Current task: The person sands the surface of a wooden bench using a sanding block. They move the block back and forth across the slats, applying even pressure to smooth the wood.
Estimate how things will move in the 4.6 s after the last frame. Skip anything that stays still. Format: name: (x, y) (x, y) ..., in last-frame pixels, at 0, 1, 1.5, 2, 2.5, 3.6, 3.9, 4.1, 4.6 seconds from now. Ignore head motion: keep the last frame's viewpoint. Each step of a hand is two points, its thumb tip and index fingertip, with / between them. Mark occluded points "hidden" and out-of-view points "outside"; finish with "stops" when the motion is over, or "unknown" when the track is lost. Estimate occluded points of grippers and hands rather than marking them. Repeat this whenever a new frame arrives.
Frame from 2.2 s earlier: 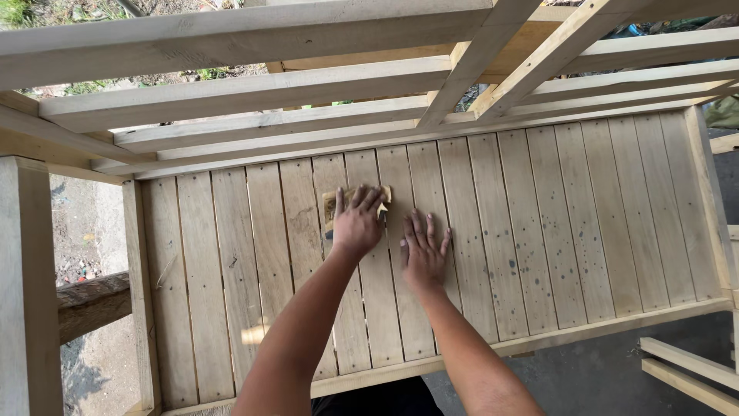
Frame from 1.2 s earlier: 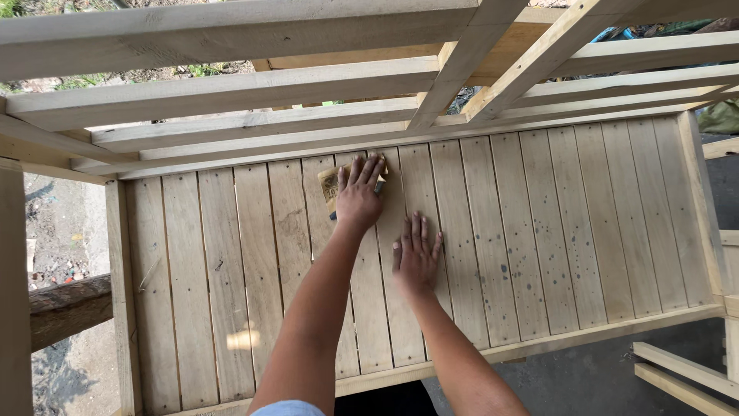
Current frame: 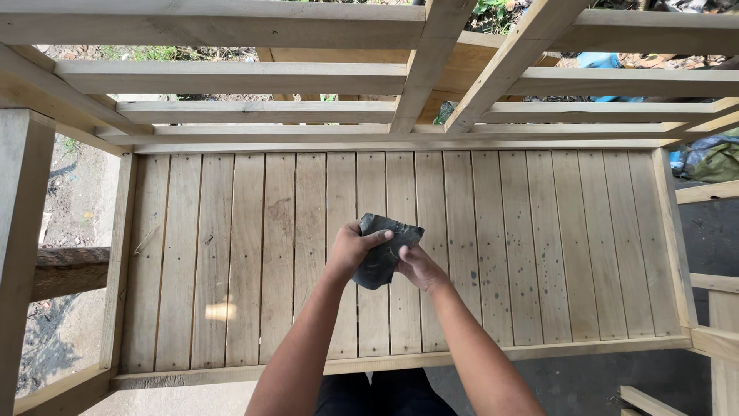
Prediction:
tan-backed sandpaper sheet: (385, 246) (376, 184) (367, 199) (359, 186) (354, 193) (355, 231) (360, 178) (347, 254) (336, 228)
left hand: (389, 232)/(383, 232) (316, 207)/(296, 187) (320, 208)/(300, 190) (319, 210)/(298, 191) (319, 213)/(298, 194) (319, 213)/(297, 194) (320, 211)/(300, 193) (311, 210)/(303, 191) (300, 210)/(303, 189)
right hand: (405, 246)/(384, 229) (369, 207)/(377, 182) (365, 223)/(368, 198) (356, 212)/(359, 189) (353, 214)/(353, 190) (351, 248)/(355, 225) (349, 196)/(356, 173) (352, 276)/(345, 244) (342, 242)/(333, 213)

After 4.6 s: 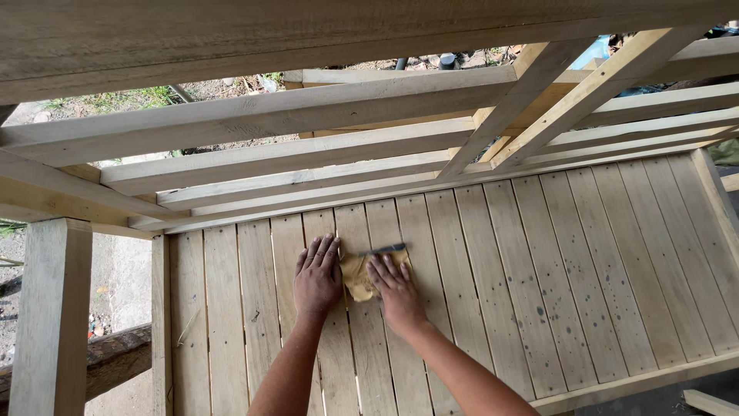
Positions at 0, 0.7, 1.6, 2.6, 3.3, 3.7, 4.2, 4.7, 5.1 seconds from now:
tan-backed sandpaper sheet: (373, 272) (370, 246) (377, 291) (381, 285) (392, 331) (382, 290) (387, 323) (380, 335) (380, 304)
left hand: (336, 259)/(336, 238) (336, 261)/(336, 238) (334, 260)/(333, 237) (335, 255)/(335, 234) (338, 286)/(333, 262) (339, 300)/(332, 275) stops
right hand: (380, 285)/(368, 256) (372, 265)/(365, 239) (382, 311)/(373, 285) (386, 308)/(375, 281) (397, 360)/(387, 328) (384, 319)/(379, 291) (388, 353)/(383, 325) (383, 367)/(378, 338) (380, 329)/(376, 306)

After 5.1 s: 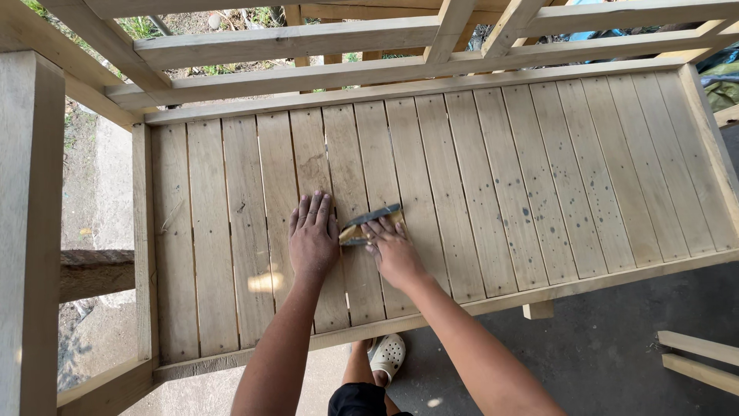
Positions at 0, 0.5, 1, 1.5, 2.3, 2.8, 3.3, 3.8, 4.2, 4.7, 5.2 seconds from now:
tan-backed sandpaper sheet: (371, 226) (375, 193) (377, 193) (375, 190) (370, 232) (334, 252) (315, 185) (325, 184) (332, 208) (329, 193) (338, 188)
left hand: (330, 218)/(324, 194) (331, 217)/(324, 195) (330, 218)/(324, 196) (331, 217)/(323, 195) (380, 252)/(368, 224) (353, 267)/(351, 233) (343, 190)/(341, 170) (355, 196)/(351, 179) (362, 215)/(361, 196) (361, 202)/(356, 184) (372, 200)/(367, 181)
right hand: (370, 249)/(366, 230) (374, 217)/(372, 197) (379, 217)/(378, 198) (374, 210)/(375, 191) (373, 228)/(374, 229) (386, 226)/(407, 198) (386, 230)/(407, 203) (386, 230)/(406, 202) (385, 228)/(407, 200) (387, 227)/(407, 200) (392, 227)/(405, 202)

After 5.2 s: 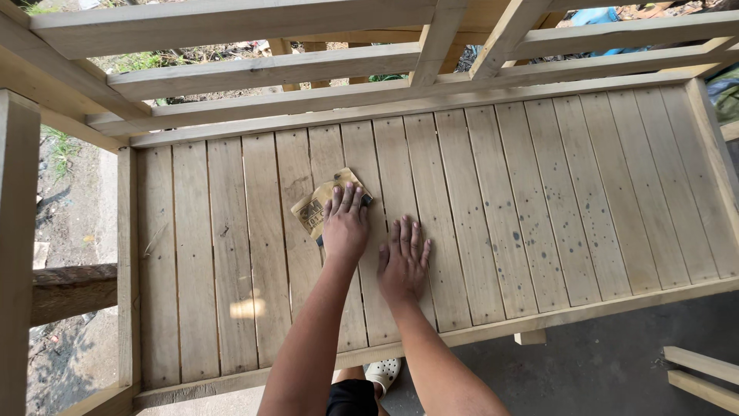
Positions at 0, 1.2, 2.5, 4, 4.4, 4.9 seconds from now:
tan-backed sandpaper sheet: (330, 205) (312, 217) (323, 239) (313, 203) (313, 212) (315, 225)
left hand: (364, 217)/(360, 197) (347, 224)/(346, 203) (358, 242)/(355, 222) (347, 202)/(344, 183) (347, 211)/(340, 191) (350, 216)/(339, 197)
right hand: (385, 245)/(398, 219) (385, 246)/(398, 219) (386, 248)/(399, 221) (376, 198)/(386, 172) (364, 202)/(374, 172) (361, 204)/(369, 172)

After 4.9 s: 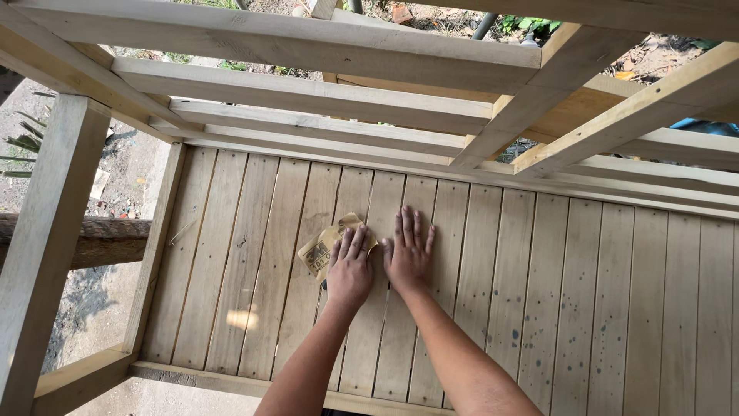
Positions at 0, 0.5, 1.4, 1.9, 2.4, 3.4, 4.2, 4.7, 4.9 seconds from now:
tan-backed sandpaper sheet: (335, 248) (340, 235) (338, 199) (342, 197) (342, 199) (334, 228) (319, 207) (317, 209) (323, 219)
left hand: (371, 250)/(366, 228) (379, 237)/(370, 216) (375, 195)/(369, 178) (377, 199)/(374, 184) (375, 203)/(372, 188) (373, 226)/(370, 209) (353, 209)/(351, 192) (353, 210)/(351, 193) (361, 224)/(358, 203)

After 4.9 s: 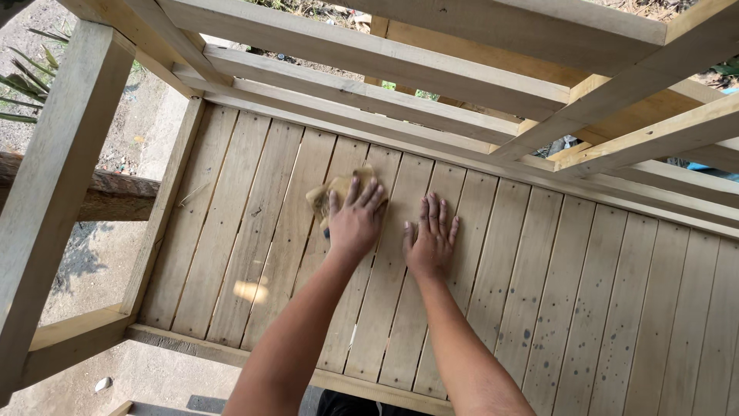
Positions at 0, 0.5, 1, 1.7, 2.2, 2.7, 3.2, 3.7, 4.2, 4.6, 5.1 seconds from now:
tan-backed sandpaper sheet: (343, 199) (339, 170) (320, 211) (345, 231) (333, 250) (336, 249) (341, 251) (338, 240) (342, 237) (348, 246) (350, 248)
left hand: (382, 208)/(380, 186) (374, 177)/(375, 166) (345, 230)/(349, 213) (379, 230)/(370, 233) (369, 238)/(359, 245) (368, 237)/(361, 244) (375, 245)/(367, 251) (370, 230)/(360, 240) (375, 232)/(365, 241) (383, 233)/(375, 240) (385, 235)/(376, 244)

